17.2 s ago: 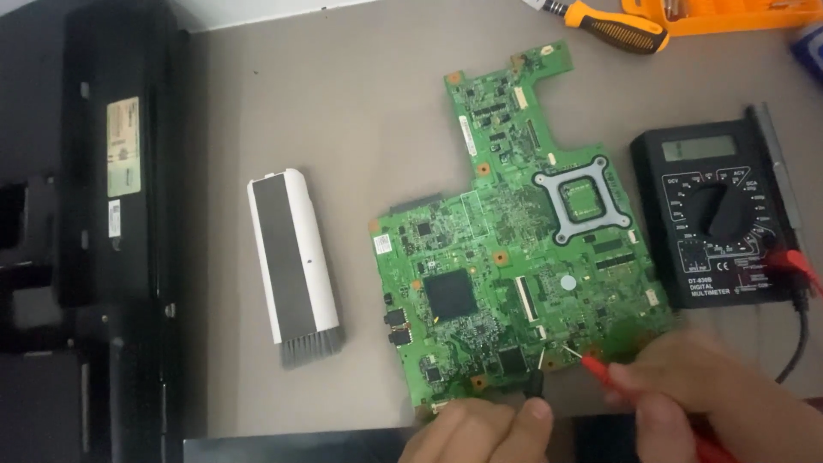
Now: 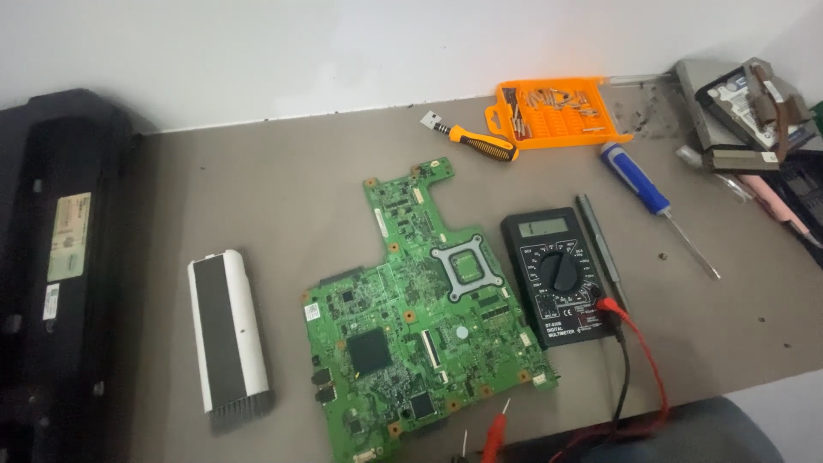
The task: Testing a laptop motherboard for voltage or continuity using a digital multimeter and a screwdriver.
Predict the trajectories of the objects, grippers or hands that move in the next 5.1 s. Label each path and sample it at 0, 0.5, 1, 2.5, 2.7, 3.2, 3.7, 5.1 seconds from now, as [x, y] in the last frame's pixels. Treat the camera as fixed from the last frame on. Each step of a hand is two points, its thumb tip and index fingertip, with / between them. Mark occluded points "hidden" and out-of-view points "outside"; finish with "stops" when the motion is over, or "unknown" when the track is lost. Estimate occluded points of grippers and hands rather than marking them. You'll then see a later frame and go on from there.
red multimeter probe: [494, 440] [500, 418] [611, 392] [569, 436] [568, 439] [559, 437] [557, 444] [564, 439]
black multimeter probe: [460, 457] [455, 451] [446, 440] [432, 415] stops

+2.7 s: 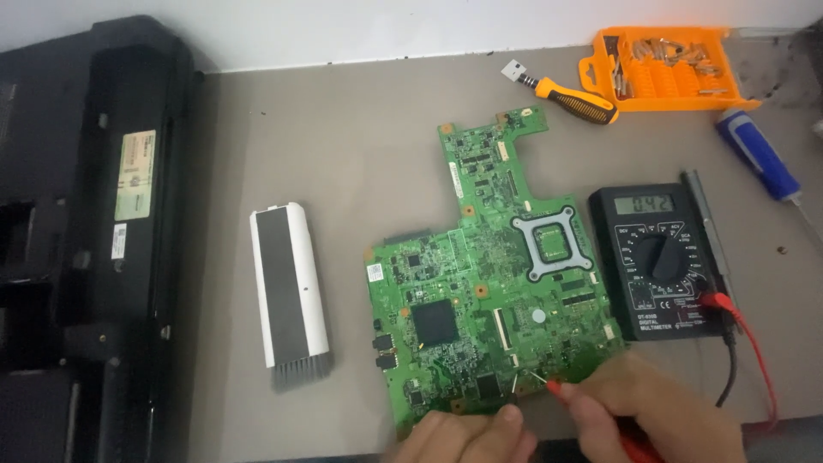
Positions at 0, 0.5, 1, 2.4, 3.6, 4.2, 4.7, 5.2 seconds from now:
black multimeter probe: [508, 408] [508, 408] [505, 409] [510, 413] [510, 413] [509, 416] [523, 421] [529, 423]
left hand: [534, 428]/[521, 412] [532, 428]/[520, 411] [524, 447]/[517, 410] [529, 429]/[520, 417] [527, 431]/[518, 420] [535, 436]/[520, 421] [553, 450]/[531, 435] [563, 450]/[538, 431]
right hand: [562, 377]/[567, 424] [567, 377]/[563, 424] [567, 374]/[563, 421] [562, 390]/[580, 441] [564, 390]/[585, 439] [572, 393]/[578, 426] [578, 395]/[579, 428] [579, 395]/[582, 443]

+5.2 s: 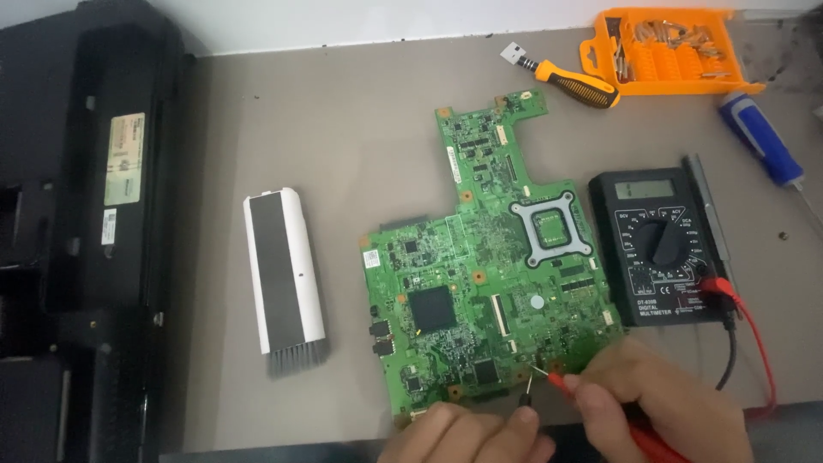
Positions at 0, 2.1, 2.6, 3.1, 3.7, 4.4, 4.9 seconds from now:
red multimeter probe: [620, 426] [604, 411] [596, 404] [602, 404] [712, 385] [631, 422] [622, 418]
black multimeter probe: [525, 404] [504, 402] [503, 400] [503, 398] stops
left hand: [559, 431]/[534, 411] [496, 408]/[507, 422] unknown
right hand: [575, 375]/[577, 423] [559, 356]/[582, 418] [557, 347]/[573, 409] [566, 356]/[585, 426] [722, 349]/[685, 333] [577, 364]/[559, 386] [571, 366]/[550, 382]

